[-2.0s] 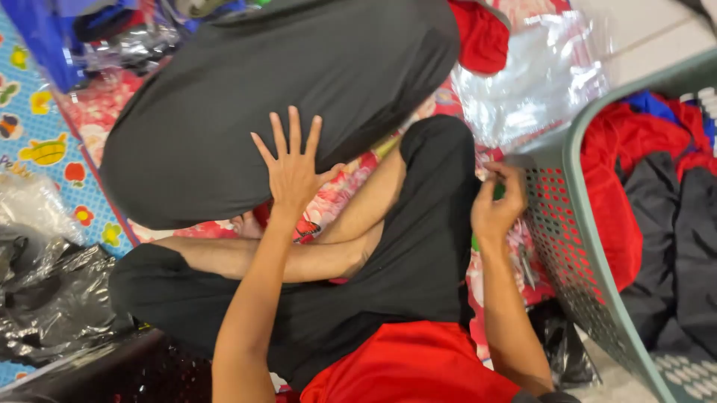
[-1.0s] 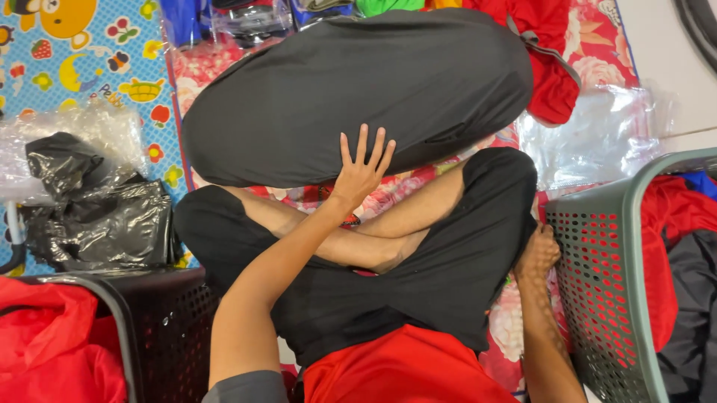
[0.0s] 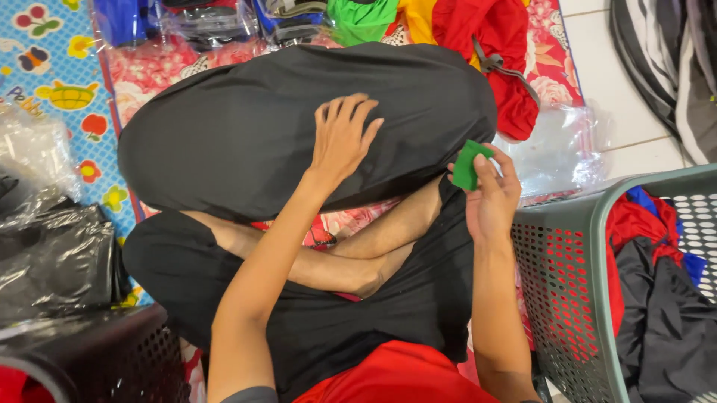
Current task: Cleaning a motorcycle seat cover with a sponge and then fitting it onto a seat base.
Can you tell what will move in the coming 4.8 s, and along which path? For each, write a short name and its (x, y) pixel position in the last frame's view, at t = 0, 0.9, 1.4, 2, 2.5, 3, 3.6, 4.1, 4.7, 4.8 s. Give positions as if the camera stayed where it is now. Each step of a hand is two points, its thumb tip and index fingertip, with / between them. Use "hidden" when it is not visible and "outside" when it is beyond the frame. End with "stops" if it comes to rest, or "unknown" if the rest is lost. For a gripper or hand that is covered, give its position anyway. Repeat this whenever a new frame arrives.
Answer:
green scouring sponge: (470, 165) (429, 110) (423, 114) (457, 129) (440, 118) (428, 101) (434, 101) (429, 108) (434, 108) (438, 106)
left hand: (383, 120)/(377, 102) (410, 146)/(386, 87) stops
right hand: (482, 159)/(486, 148) (431, 123)/(421, 109) (418, 138)/(410, 115) (467, 120)/(476, 112) (438, 131)/(434, 111) (433, 110)/(427, 101) (436, 110)/(431, 102) (428, 118)/(426, 114) (433, 118)/(429, 108) (435, 114)/(433, 105)

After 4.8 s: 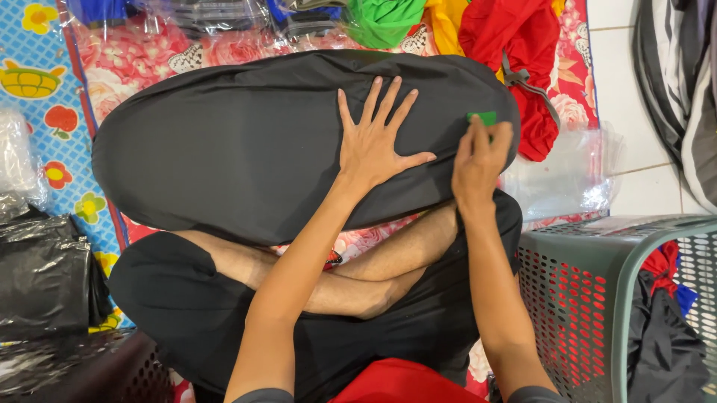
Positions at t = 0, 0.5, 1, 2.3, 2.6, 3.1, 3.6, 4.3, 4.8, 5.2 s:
green scouring sponge: (482, 121) (464, 125) (453, 122) (429, 97) (486, 156) (591, 266) (522, 268) (520, 233) (492, 161) (469, 163)
left hand: (435, 156)/(416, 90) (434, 157)/(412, 89) (433, 158)/(414, 91) (431, 159)/(396, 84) (432, 160)/(400, 89) (566, 226)/(548, 223) (508, 139)/(492, 101) (426, 201)/(436, 193) (395, 202)/(384, 168) (390, 201)/(381, 167)
right hand: (471, 126)/(471, 117) (456, 137)/(455, 121) (443, 137)/(441, 118) (425, 103)/(422, 94) (527, 117)/(523, 108) (604, 273)/(611, 261) (533, 268)/(544, 267) (519, 227)/(549, 226) (486, 170)/(483, 161) (464, 175)/(455, 170)

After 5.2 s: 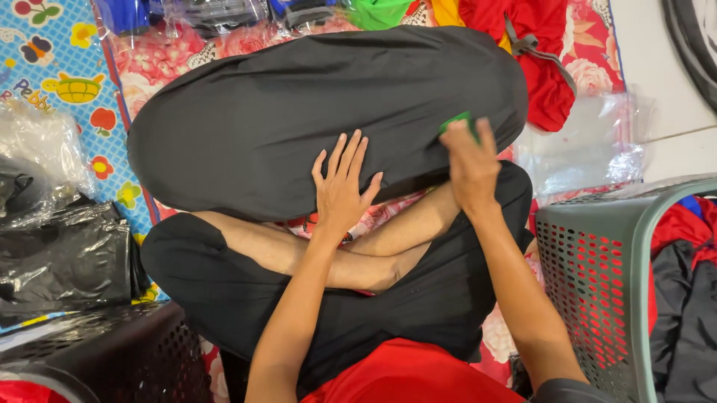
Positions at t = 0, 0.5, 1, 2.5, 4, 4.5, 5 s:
green scouring sponge: (456, 125) (561, 164) (570, 171) (545, 153) (386, 147) (392, 135) (371, 161)
left hand: (380, 171)/(366, 138) (425, 134)/(403, 102) (513, 177)/(530, 160) (387, 146)/(379, 125) (367, 190)/(332, 137) stops
right hand: (453, 138)/(442, 134) (576, 162)/(585, 162) (579, 176)/(584, 176) (551, 155)/(559, 149) (379, 156)/(374, 150) (386, 144)/(380, 138) (373, 172)/(363, 169)

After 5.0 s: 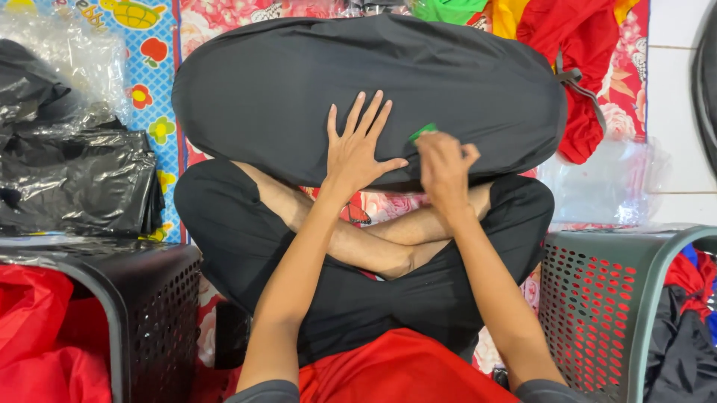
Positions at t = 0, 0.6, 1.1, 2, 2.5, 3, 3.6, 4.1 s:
green scouring sponge: (425, 135) (447, 139) (398, 152) (548, 208) (502, 165) (395, 96) (426, 78) (415, 71)
left hand: (406, 163)/(390, 103) (397, 177)/(391, 107) (400, 176)/(395, 105) (471, 267)/(455, 256) (428, 148)/(420, 148) (389, 144)/(369, 85) (401, 139)/(369, 83) (401, 140)/(371, 84)
right hand: (423, 146)/(415, 140) (444, 148)/(437, 142) (399, 163)/(391, 159) (559, 210)/(558, 201) (497, 164)/(501, 159) (391, 108)/(391, 93) (419, 92)/(420, 78) (409, 88)/(412, 68)

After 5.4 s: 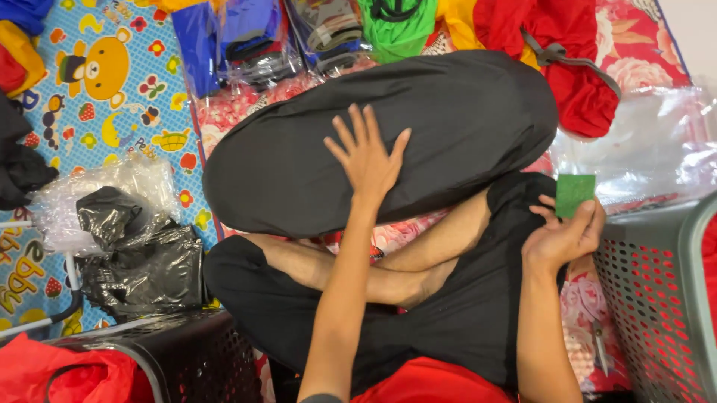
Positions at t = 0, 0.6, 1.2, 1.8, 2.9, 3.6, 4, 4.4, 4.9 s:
green scouring sponge: (575, 195) (589, 196) (577, 192) (444, 178) (195, 156) (195, 146) (202, 152) (208, 151) (197, 142)
left hand: (408, 135)/(364, 109) (541, 138)/(548, 116) (539, 212)/(546, 203) (217, 191)/(215, 184) (306, 211)/(306, 217) (299, 201)/(299, 221) (297, 201)/(299, 222) (297, 202)/(294, 221) (286, 210)/(292, 225)
right hand: (590, 205)/(589, 192) (602, 210)/(600, 198) (593, 206)/(585, 201) (449, 185)/(463, 182) (210, 163)/(191, 161) (210, 153)/(195, 150) (217, 161)/(198, 155) (221, 163)/(203, 155) (201, 160)/(186, 152)

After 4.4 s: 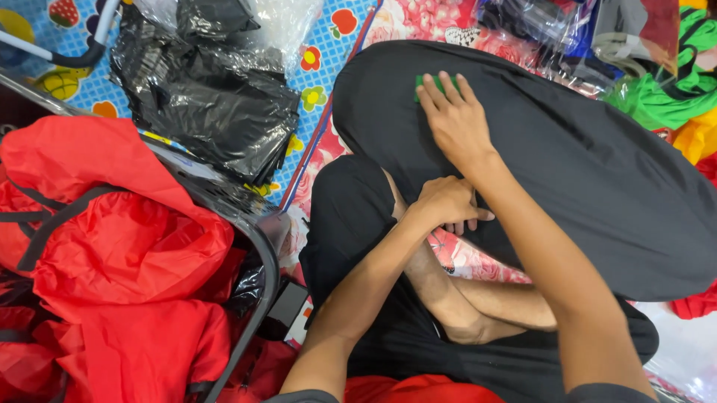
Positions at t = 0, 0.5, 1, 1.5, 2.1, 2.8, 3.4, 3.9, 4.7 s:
green scouring sponge: (434, 86) (409, 57) (435, 64) (474, 117) (638, 248) (581, 229) (449, 151) (406, 133) (352, 110)
left hand: (488, 216)/(465, 226) (473, 215)/(464, 230) (478, 213)/(465, 232) (477, 201)/(474, 203) (362, 55)/(335, 73) (423, 89)/(424, 62) (310, 64)/(309, 53) stops
right hand: (431, 108)/(423, 85) (392, 76)/(388, 54) (419, 82)/(418, 59) (491, 125)/(482, 117) (663, 256)/(671, 246) (584, 244)/(599, 232) (461, 170)/(458, 158) (352, 146)/(339, 126) (363, 139)/(350, 113)

